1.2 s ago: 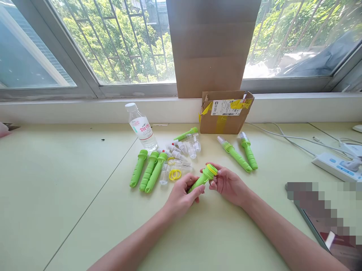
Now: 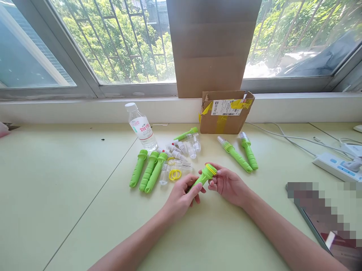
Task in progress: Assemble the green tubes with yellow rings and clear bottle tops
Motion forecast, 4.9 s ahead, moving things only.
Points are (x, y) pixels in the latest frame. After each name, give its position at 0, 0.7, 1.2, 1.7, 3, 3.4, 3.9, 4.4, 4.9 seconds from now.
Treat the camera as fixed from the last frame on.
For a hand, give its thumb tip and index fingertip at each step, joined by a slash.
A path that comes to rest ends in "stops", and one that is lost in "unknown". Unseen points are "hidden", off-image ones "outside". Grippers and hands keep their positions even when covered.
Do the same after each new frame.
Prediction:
left hand: (203, 184)/(204, 186) (203, 183)/(206, 185) (207, 186)/(203, 184) (205, 184)/(205, 185) (207, 187)/(197, 191) (206, 185)/(199, 190) (208, 188)/(200, 187) (204, 186)/(202, 186) (204, 184)/(205, 188)

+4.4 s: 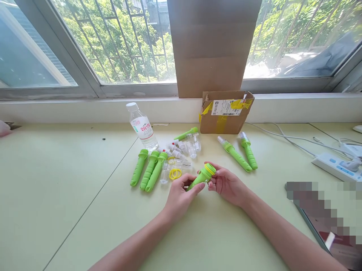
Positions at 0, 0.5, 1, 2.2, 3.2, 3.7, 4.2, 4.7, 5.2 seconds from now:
left hand: (204, 184)/(202, 185) (204, 183)/(205, 186) (202, 181)/(202, 192) (204, 183)/(202, 184) (205, 183)/(203, 185) (206, 185)/(203, 186) (205, 184)/(204, 187) (204, 181)/(205, 189) (208, 187)/(197, 185)

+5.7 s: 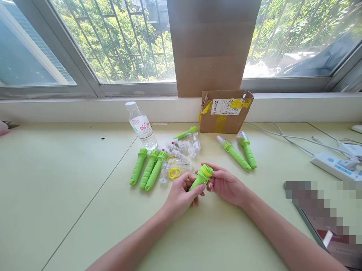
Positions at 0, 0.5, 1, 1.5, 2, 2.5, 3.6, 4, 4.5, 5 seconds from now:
left hand: (206, 185)/(195, 187) (205, 184)/(201, 188) (203, 182)/(204, 186) (201, 179)/(206, 187) (207, 185)/(199, 185) (206, 182)/(206, 187) (207, 185)/(200, 189) (206, 184)/(205, 188) stops

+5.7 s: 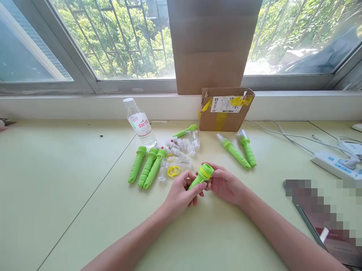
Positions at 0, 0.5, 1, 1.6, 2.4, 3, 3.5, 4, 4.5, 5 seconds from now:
left hand: (206, 184)/(197, 186) (204, 183)/(203, 189) (201, 177)/(205, 192) (207, 184)/(196, 188) (204, 181)/(206, 194) (208, 187)/(195, 188) (204, 183)/(205, 187) (209, 188)/(202, 185) (205, 184)/(205, 186) (201, 178)/(206, 189)
right hand: (209, 174)/(202, 168) (210, 175)/(204, 170) (210, 174)/(203, 171) (209, 175)/(203, 173) (210, 174)/(207, 174) (209, 175)/(205, 176) (209, 175)/(202, 173) (208, 173)/(204, 173) (209, 174)/(207, 176) (209, 174)/(205, 172)

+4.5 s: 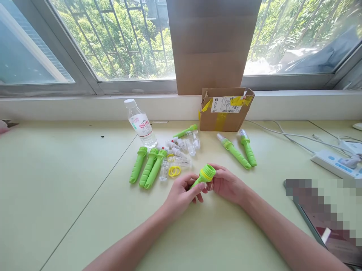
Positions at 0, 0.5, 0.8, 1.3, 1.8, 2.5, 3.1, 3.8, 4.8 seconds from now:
green plastic tube: (200, 181) (199, 183) (199, 182) (199, 183) (199, 181) (199, 181) (199, 183) (198, 186) (196, 190)
left hand: (205, 183)/(205, 185) (202, 178)/(206, 189) (208, 186)/(203, 186) (205, 182)/(208, 189) (208, 185)/(204, 182) (207, 185)/(203, 186) (202, 179)/(208, 185) (203, 179)/(206, 188) (198, 177)/(204, 195)

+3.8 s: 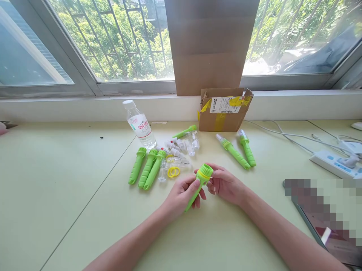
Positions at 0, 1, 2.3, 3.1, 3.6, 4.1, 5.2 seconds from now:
green plastic tube: (197, 187) (195, 191) (202, 196) (192, 173) (209, 178) (211, 178) (212, 177)
yellow ring: (204, 175) (203, 180) (210, 187) (191, 158) (212, 159) stops
left hand: (202, 180)/(205, 188) (197, 178)/(204, 196) (205, 186)/(208, 201) (194, 177)/(195, 167) (194, 179)/(197, 172) (189, 169)/(187, 162) (184, 155)/(180, 143)
right hand: (209, 173)/(203, 170) (207, 177)/(203, 176) (205, 170)/(203, 177) (201, 173)/(194, 168) (209, 164)/(204, 173) stops

